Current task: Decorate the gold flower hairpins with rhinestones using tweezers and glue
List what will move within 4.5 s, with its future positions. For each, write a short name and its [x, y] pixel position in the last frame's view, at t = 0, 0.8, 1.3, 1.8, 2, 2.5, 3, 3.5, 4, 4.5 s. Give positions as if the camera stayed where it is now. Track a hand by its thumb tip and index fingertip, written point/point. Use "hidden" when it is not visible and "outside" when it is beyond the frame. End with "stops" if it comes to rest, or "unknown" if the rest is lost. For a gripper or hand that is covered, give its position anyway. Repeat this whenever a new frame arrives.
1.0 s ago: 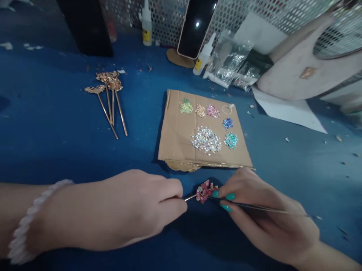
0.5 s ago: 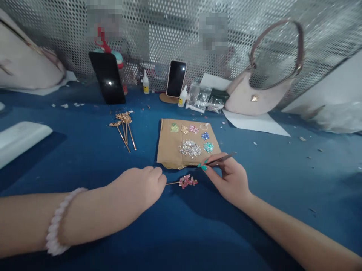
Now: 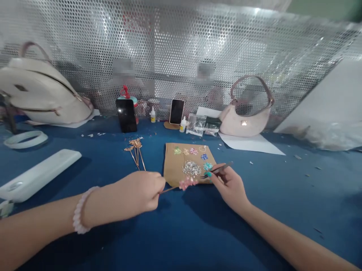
pink rhinestone flower hairpin: [180, 186] [161, 110] [162, 107] hidden hidden hidden [164, 106] stops
metal tweezers: [216, 170] [216, 173] [214, 178] [214, 177] [213, 177] [213, 178] [211, 178] [207, 183] [204, 191] [204, 191]
left hand: [151, 192]/[154, 196] [164, 119]/[161, 117] [165, 116]/[163, 114] unknown
right hand: [210, 173]/[211, 172] [207, 175]/[208, 176] [207, 180]/[205, 183] [206, 181]/[204, 183] [206, 181]/[204, 184] [206, 182]/[204, 185] [205, 181]/[205, 184] [203, 187]/[202, 189] [200, 193]/[200, 196] [200, 192]/[200, 196]

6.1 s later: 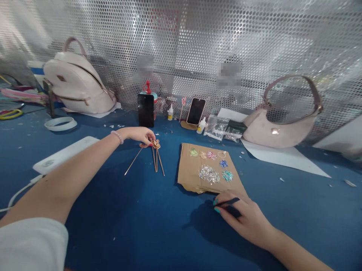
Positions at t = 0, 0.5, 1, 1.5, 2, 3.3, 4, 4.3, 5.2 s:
metal tweezers: [226, 202] [227, 203] [223, 223] [218, 250] [219, 251] stops
large gold flower hairpin: [159, 154] [166, 162] [185, 175] [197, 195] [187, 200] [184, 207] stops
small gold flower hairpin: [157, 154] [157, 154] [157, 154] [157, 154] [157, 154] [169, 163] stops
gold flower hairpin: [153, 153] [153, 153] [153, 153] [153, 153] [153, 153] [153, 153] [157, 155] [158, 160] [159, 162]
left hand: [151, 145]/[154, 143] [160, 150]/[163, 151] [186, 159]/[191, 162] [189, 173]/[203, 180] [174, 157]/[181, 159] [166, 149]/[170, 149] [152, 151]/[155, 146] [154, 149]/[155, 148] [154, 155]/[156, 153]
right hand: [219, 204]/[217, 206] [221, 205]/[218, 206] [223, 214]/[214, 216] [212, 232]/[191, 225] [213, 237]/[194, 228] [213, 237]/[196, 231] stops

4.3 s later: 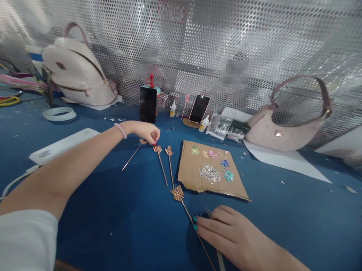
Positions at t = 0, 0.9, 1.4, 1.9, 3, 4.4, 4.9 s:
metal tweezers: [219, 254] [219, 254] [219, 254] [219, 254] [219, 254] hidden [207, 257]
small gold flower hairpin: [170, 158] [170, 158] [170, 158] [170, 158] [170, 158] [172, 164] [176, 148]
gold flower hairpin: [159, 156] [160, 158] [159, 160] [159, 160] [159, 159] [170, 164] [175, 149]
left hand: [154, 145]/[156, 144] [155, 151]/[157, 149] [155, 148]/[158, 152] [153, 149]/[159, 150] [146, 144]/[146, 142] [170, 152]/[168, 157] [175, 139]/[176, 143]

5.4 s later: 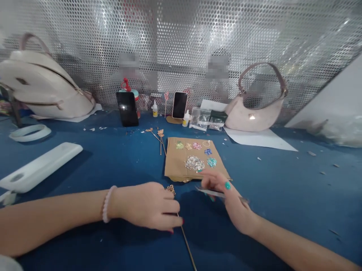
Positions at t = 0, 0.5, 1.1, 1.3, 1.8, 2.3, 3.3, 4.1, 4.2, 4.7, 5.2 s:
metal tweezers: [219, 195] [217, 199] [225, 193] [224, 191] [225, 197] [218, 206] [222, 206] [222, 207] [222, 207] [218, 211] [217, 199]
large gold flower hairpin: [174, 203] [173, 204] [189, 201] [184, 192] [188, 192] [192, 190] [194, 197] [195, 198] [195, 199] [194, 200] [194, 202]
left hand: [173, 228]/[180, 219] [180, 244]/[179, 239] [171, 206]/[179, 226] [172, 189]/[179, 203] [179, 197]/[191, 181] [179, 199]/[195, 189] [185, 202]/[196, 189] [185, 203]/[195, 190] [184, 204]/[195, 191] [183, 206]/[194, 191] [182, 207]/[183, 199]
right hand: [223, 182]/[201, 177] [203, 196]/[199, 195] [207, 190]/[205, 191] [207, 187]/[205, 182] [208, 195]/[208, 195] [205, 205]/[204, 207] [206, 202]/[204, 203] [206, 203]/[203, 206] [206, 203]/[203, 206] [205, 207]/[199, 209] [200, 198]/[203, 205]

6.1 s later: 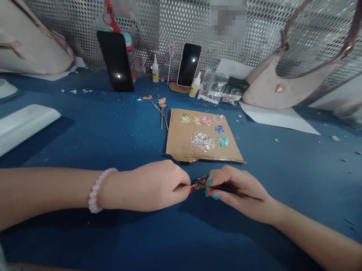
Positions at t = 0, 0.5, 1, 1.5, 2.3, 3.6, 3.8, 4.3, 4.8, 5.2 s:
metal tweezers: [232, 191] [232, 198] [233, 209] stops
large gold flower hairpin: [197, 184] [197, 188] [197, 193] stops
left hand: [188, 188]/[173, 199] [187, 191]/[171, 199] [188, 193]/[168, 195] stops
right hand: [213, 192]/[212, 190] [212, 199]/[211, 198] [212, 205]/[206, 210] [213, 204]/[211, 209] [214, 205]/[212, 210] [214, 205]/[212, 209] [214, 205]/[212, 210] stops

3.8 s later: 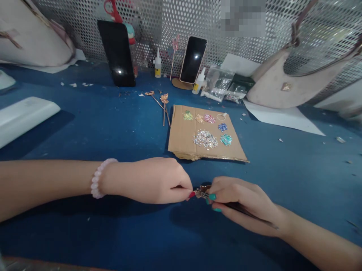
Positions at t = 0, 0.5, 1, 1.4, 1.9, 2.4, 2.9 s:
left hand: [189, 193]/[169, 191] [188, 193]/[169, 193] [189, 192]/[169, 192] [189, 192]/[170, 192] [188, 192]/[168, 190] [191, 187]/[184, 202] [193, 186]/[184, 200]

